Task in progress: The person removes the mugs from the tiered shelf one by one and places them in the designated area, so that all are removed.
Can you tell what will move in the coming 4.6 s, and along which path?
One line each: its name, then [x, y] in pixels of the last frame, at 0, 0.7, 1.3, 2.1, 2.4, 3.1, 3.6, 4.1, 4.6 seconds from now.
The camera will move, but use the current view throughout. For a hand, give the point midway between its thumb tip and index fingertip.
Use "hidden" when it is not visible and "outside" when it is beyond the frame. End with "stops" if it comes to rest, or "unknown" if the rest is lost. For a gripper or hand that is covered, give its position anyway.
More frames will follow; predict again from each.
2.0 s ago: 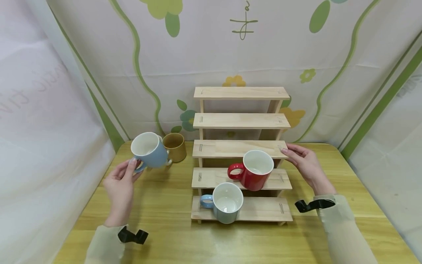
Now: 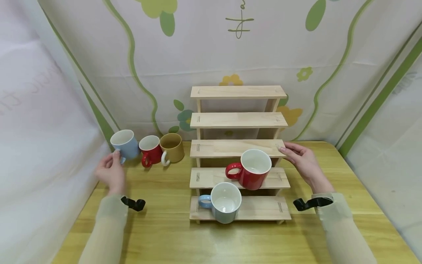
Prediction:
left hand: [113, 152] [120, 153] [122, 156] [110, 145] [112, 133] [152, 127] [172, 132] [198, 142] [222, 160]

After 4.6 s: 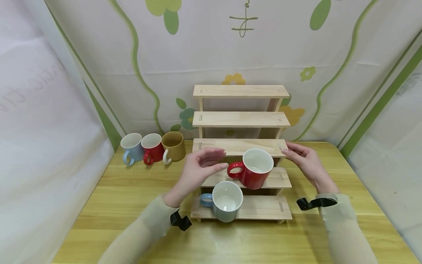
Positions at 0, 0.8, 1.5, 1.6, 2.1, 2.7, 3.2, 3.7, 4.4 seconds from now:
red mug with white inside: [256, 169] [256, 169] [256, 168] [256, 168] [256, 169] [256, 165] [249, 161] [239, 155] [213, 145]
left hand: [224, 159] [239, 169] [240, 168] [240, 168] [240, 170] [237, 168] [230, 164] [219, 161] [194, 151]

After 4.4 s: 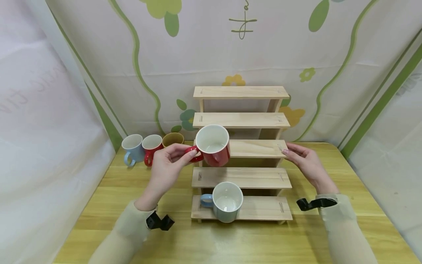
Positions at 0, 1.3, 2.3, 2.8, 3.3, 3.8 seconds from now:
red mug with white inside: [213, 145] [158, 144] [151, 164] [154, 167] stops
left hand: [194, 152] [142, 153] [140, 177] [144, 178] [145, 180] [147, 180]

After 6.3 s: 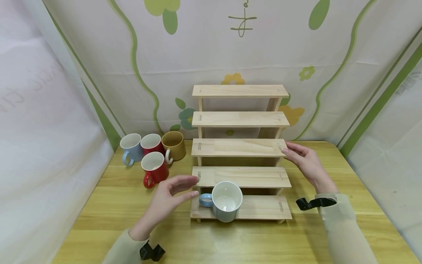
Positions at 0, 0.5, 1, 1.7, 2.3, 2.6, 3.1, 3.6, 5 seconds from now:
light blue mug: [226, 202] [226, 202] [226, 201] [226, 202] [226, 202] [227, 202] [226, 201] [226, 201] [203, 186]
left hand: [196, 187] [206, 197] [210, 199] [211, 199] [210, 200] [211, 199] [210, 200] [209, 201] [184, 192]

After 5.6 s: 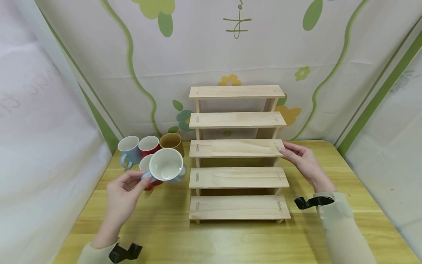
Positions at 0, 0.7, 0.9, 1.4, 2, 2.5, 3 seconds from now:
light blue mug: [167, 166] [125, 154] [119, 154] [116, 160] [125, 170] stops
left hand: [147, 177] [108, 170] [103, 170] [102, 175] [112, 181] [118, 180] [118, 180]

